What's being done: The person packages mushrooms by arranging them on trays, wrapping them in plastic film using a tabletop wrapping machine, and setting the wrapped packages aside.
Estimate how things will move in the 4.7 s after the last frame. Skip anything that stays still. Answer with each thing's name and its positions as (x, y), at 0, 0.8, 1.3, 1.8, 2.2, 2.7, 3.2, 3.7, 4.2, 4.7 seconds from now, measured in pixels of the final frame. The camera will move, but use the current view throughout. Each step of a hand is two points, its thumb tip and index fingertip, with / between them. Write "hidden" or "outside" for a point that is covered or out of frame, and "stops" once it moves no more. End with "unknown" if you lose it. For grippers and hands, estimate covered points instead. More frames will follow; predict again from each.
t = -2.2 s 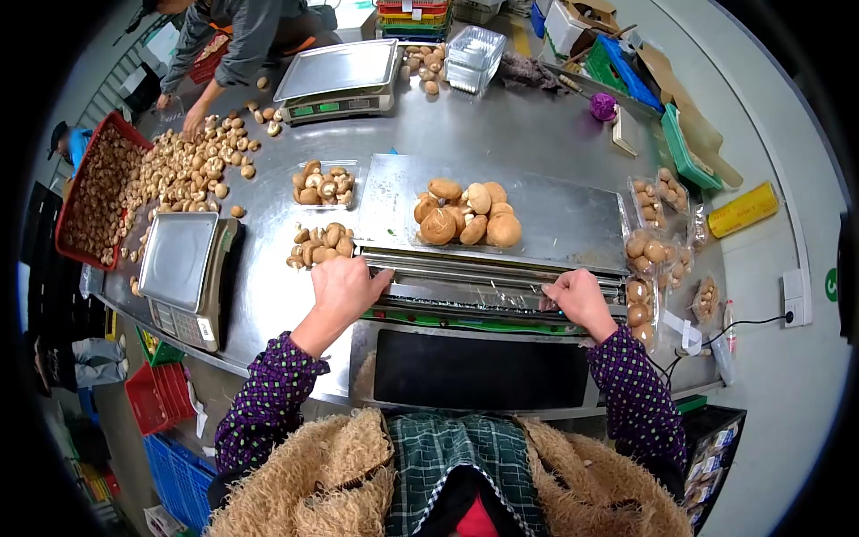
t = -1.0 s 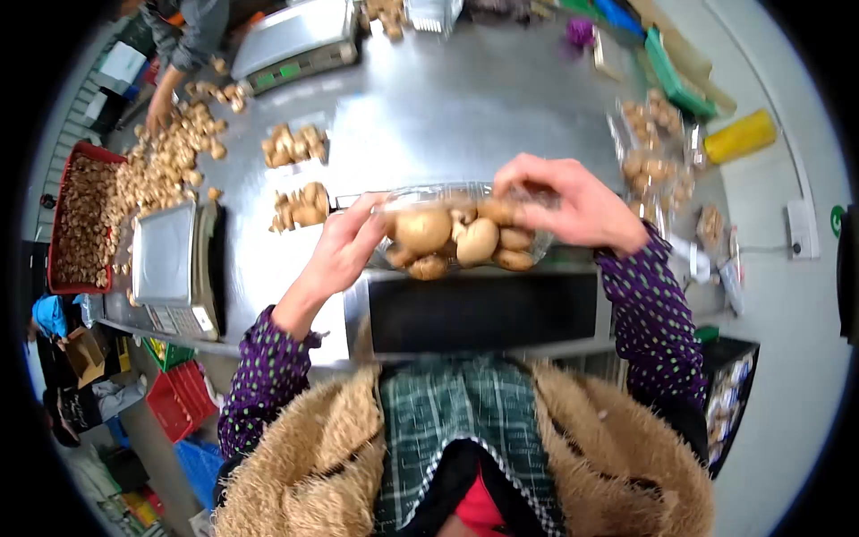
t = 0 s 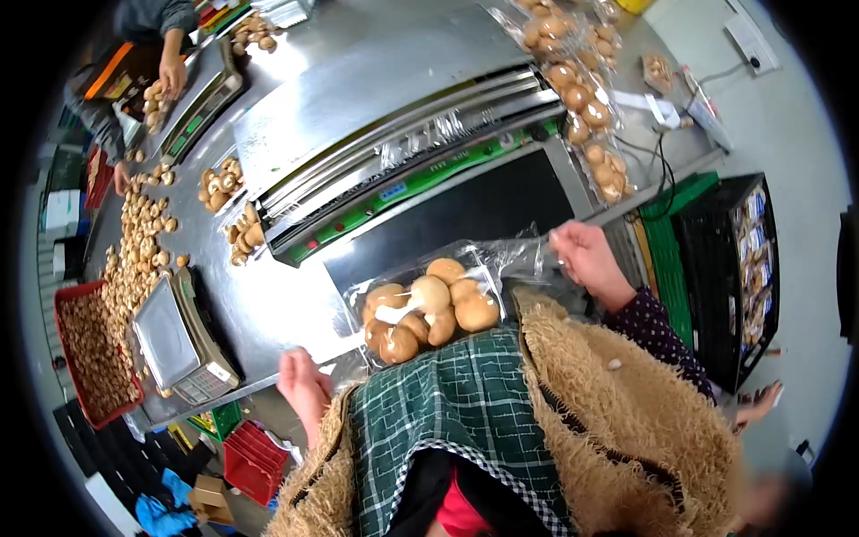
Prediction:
clear tray of large brown mushrooms: (427, 311) (442, 324) (643, 87) (635, 135) (637, 127) stops
clear tray of brown mushrooms: (244, 234) (244, 234) (244, 234) (244, 234) (258, 225) (246, 322) (316, 87) (375, 74) (365, 81) (365, 81)
left hand: (304, 344)/(311, 356) (373, 313)/(426, 296) (249, 291)/(270, 278) (231, 266)/(241, 267) (238, 262)/(243, 262) (244, 354)/(248, 355) (277, 150)/(261, 117) (320, 91)/(319, 77) (302, 186)/(287, 212) (201, 56)/(217, 62)
right hand: (545, 235)/(546, 244) (509, 277)/(486, 289) (700, 127)/(666, 126) (652, 103)/(642, 118) (231, 227)/(232, 219) (231, 289)/(242, 274) (340, 42)/(350, 41) (408, 42)/(412, 46) (490, 91)/(517, 98) outside

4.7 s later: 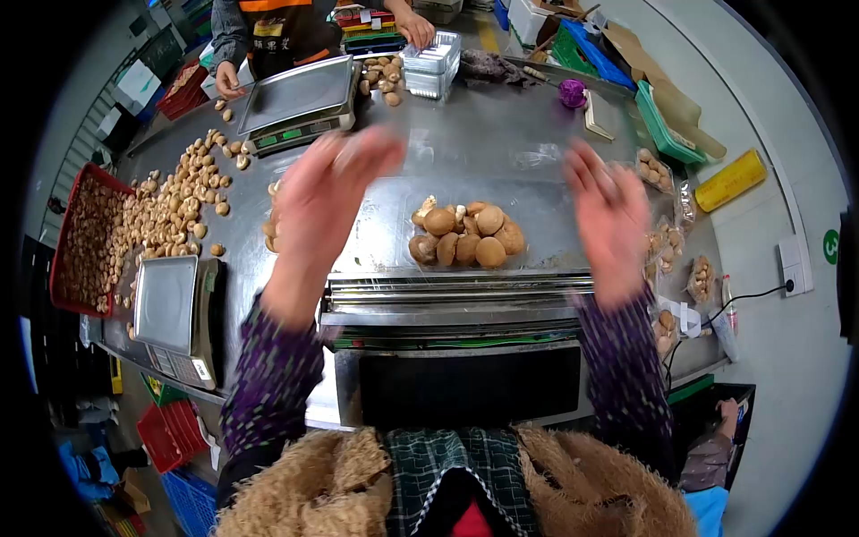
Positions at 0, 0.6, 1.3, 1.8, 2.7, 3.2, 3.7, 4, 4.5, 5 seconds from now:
clear tray of brown mushrooms: (466, 235) (469, 278) (455, 359) (448, 429) (551, 371) (682, 241) (665, 213) stops
clear tray of brown and white mushrooms: (274, 231) (274, 231) (274, 231) (274, 231) (274, 231) (274, 231) (269, 228) (388, 217) (477, 245) (477, 245)
left hand: (348, 154)/(362, 176) (415, 277)/(417, 273) (359, 371)/(365, 377) (382, 434)/(383, 441) (426, 396)/(448, 392) (267, 251)/(272, 252) (237, 252)/(243, 248) (330, 247)/(337, 234) (372, 318)/(347, 324) (312, 247)/(330, 276)
right hand: (602, 174)/(589, 180) (515, 266)/(509, 253) (538, 360)/(533, 364) (513, 431)/(518, 431) (612, 386)/(595, 370) (676, 263)/(680, 253) (508, 267)/(508, 245) (479, 241)/(488, 224) (577, 312)/(591, 321) (659, 250)/(650, 268)

